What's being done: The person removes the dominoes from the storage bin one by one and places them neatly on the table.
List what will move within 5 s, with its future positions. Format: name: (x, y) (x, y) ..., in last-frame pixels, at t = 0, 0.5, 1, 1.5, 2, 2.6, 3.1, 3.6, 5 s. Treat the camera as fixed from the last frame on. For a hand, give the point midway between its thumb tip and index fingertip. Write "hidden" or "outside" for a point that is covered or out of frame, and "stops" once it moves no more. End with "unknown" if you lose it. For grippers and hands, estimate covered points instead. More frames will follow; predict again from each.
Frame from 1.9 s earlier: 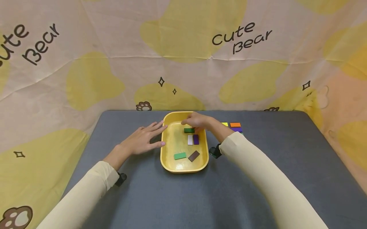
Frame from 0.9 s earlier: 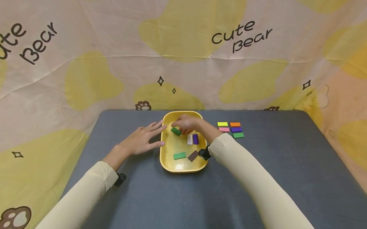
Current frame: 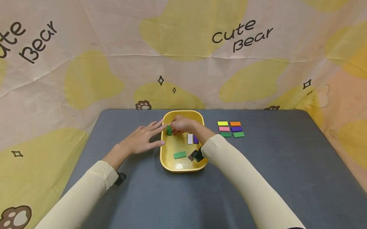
dark green domino: (169, 130) (167, 131) (167, 130) (166, 135) (166, 137) (173, 134) (181, 133) (197, 127) (223, 138)
right hand: (168, 127) (166, 130) (164, 130) (164, 131) (163, 133) (171, 131) (180, 132) (197, 126) (225, 138)

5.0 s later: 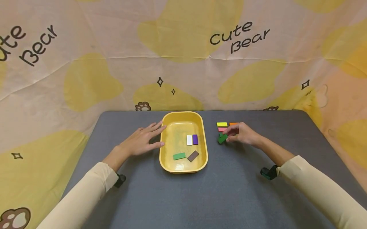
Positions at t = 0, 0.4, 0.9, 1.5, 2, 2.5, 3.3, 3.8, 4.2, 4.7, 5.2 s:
right hand: (224, 138) (226, 141) (228, 142) (228, 143) (228, 143) (229, 143) (199, 120) (187, 127) (183, 131) (181, 132) (177, 131)

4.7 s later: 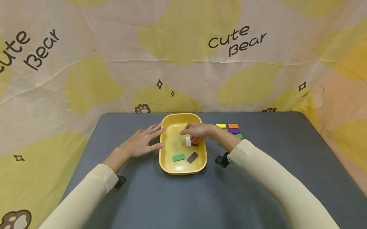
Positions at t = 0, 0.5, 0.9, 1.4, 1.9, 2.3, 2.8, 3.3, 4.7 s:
white domino: (188, 142) (183, 141) (178, 142) (170, 145) (166, 146) (165, 146) (165, 147) (164, 148) (188, 128)
right hand: (180, 134) (176, 132) (171, 132) (167, 134) (162, 138) (162, 140) (161, 139) (161, 140) (188, 127)

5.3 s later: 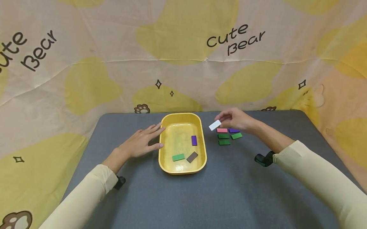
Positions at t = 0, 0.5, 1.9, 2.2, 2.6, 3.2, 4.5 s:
white domino: (215, 125) (230, 134) (240, 141) stops
right hand: (216, 124) (231, 133) (242, 141) (242, 141) (242, 139) (241, 138) (223, 121)

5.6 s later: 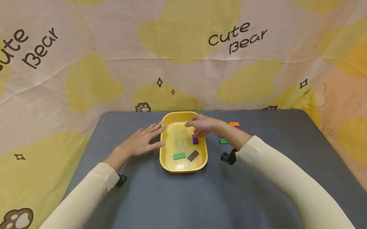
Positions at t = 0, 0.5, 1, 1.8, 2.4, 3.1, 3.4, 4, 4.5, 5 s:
purple domino: (195, 140) (195, 140) (194, 140) (182, 140) (177, 141) (168, 144) (167, 145) (166, 147) (166, 149) (168, 146)
right hand: (185, 125) (184, 130) (182, 129) (174, 128) (172, 130) (165, 134) (163, 137) (162, 142) (162, 144) (165, 140)

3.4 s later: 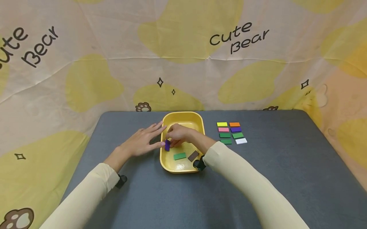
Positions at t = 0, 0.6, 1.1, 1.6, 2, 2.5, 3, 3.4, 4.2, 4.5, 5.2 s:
purple domino: (167, 146) (166, 147) (166, 149) (168, 146) (173, 139) (186, 134) (204, 134) (217, 138) (227, 148) stops
right hand: (164, 137) (162, 142) (163, 144) (165, 140) (172, 134) (186, 133) (205, 132) (219, 136) (229, 147) (230, 148) (231, 149)

